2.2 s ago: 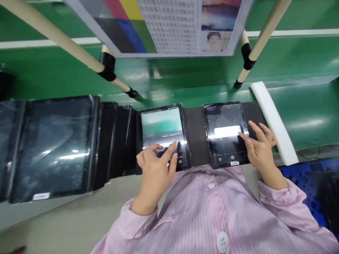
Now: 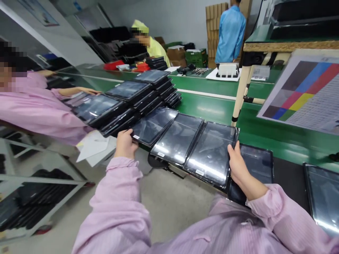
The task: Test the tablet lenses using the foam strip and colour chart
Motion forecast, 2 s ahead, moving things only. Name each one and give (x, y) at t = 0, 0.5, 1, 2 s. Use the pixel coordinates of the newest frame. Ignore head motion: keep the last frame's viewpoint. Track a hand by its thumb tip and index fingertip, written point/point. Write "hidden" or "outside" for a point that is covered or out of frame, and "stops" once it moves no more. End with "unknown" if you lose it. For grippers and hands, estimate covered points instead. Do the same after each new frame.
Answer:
black tablet in clear film: hidden (203, 151) (245, 169) (249, 162)
black tablet in clear film: hidden (261, 175) (290, 190) (281, 193)

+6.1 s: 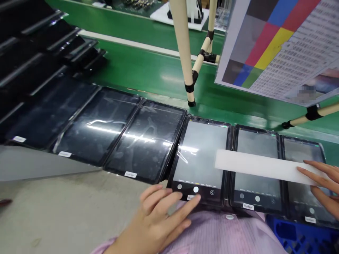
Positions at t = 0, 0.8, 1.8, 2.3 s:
white foam strip: (270, 168) (281, 170) (335, 190) (310, 165)
left hand: (186, 210)/(195, 198) (256, 210)/(259, 200) (312, 226)/(316, 215) (271, 223)/(274, 214)
right hand: (311, 183)/(299, 169) (327, 184)/(306, 172) outside outside

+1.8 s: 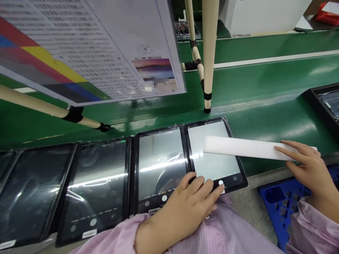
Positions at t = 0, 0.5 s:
white foam strip: (260, 149) (231, 137)
left hand: (216, 200)/(222, 187) (156, 226)/(170, 211)
right hand: (287, 156)/(273, 149) (270, 155)/(260, 145)

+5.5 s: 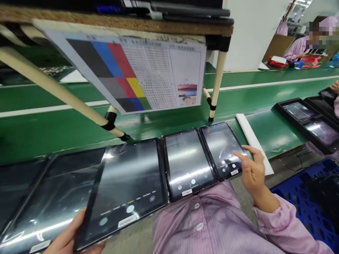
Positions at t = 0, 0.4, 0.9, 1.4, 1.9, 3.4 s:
black tablet in clear film: hidden (130, 182) (148, 134) (148, 135) (144, 143) (76, 231)
right hand: (244, 162)/(231, 153) (159, 172)/(160, 148) (182, 138)/(167, 144) (182, 140)/(165, 146) (181, 146)/(160, 144) (185, 111)/(192, 122)

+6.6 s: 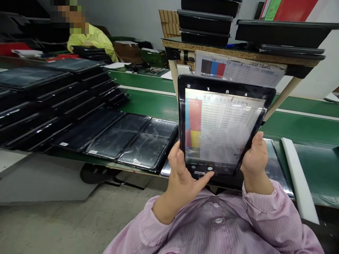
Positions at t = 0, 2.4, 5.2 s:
black tablet in clear film: (222, 127) (200, 171) (222, 126)
left hand: (210, 170)/(178, 154) (214, 180)/(205, 192) (210, 162)/(178, 129)
right hand: (260, 129)/(242, 141) (245, 120)/(251, 121) (255, 119)/(226, 119)

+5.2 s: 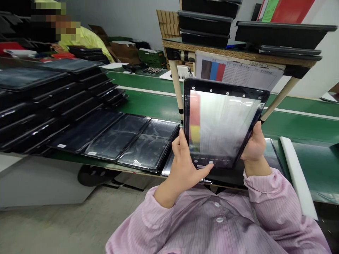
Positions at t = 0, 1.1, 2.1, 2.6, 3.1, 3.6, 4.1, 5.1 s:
black tablet in clear film: (222, 125) (207, 145) (229, 155) stops
black tablet in clear film: (271, 157) (271, 157) (271, 157) (283, 163) (291, 157) (222, 124) (220, 123) (293, 162)
left hand: (211, 162)/(180, 128) (188, 146)/(181, 134) (213, 153)/(204, 138) (269, 190)/(258, 167) (248, 174)/(230, 147) (211, 162)/(177, 131) (214, 163)/(178, 132) (254, 160)/(245, 152)

